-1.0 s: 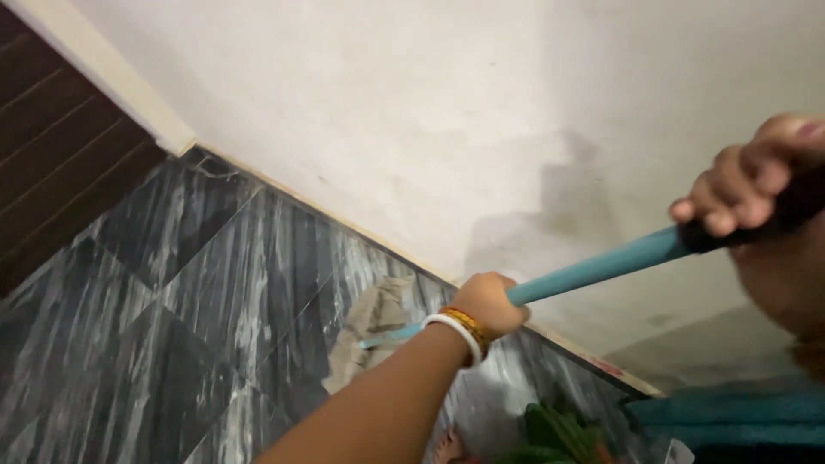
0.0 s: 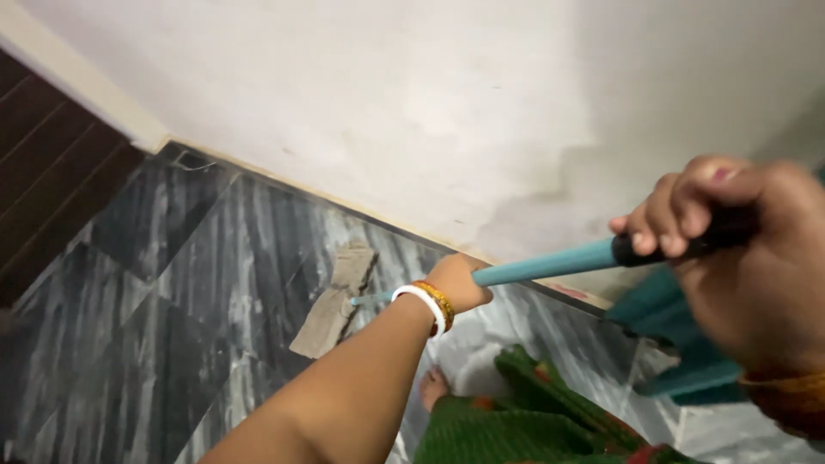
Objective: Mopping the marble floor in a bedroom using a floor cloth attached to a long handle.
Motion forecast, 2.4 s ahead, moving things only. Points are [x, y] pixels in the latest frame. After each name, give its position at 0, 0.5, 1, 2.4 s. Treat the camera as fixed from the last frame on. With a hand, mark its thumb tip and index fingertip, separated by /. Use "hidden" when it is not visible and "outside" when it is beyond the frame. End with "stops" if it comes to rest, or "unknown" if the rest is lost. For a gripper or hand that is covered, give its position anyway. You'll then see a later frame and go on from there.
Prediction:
blue-handled mop with grey floor cloth: [509, 272] [650, 311] [524, 332] [774, 343]
left hand: [486, 295]/[484, 287] [619, 340]/[615, 324] [494, 341]/[494, 331] [746, 374]/[725, 363]
right hand: [712, 178]/[700, 217] outside [748, 288]/[718, 329] unknown

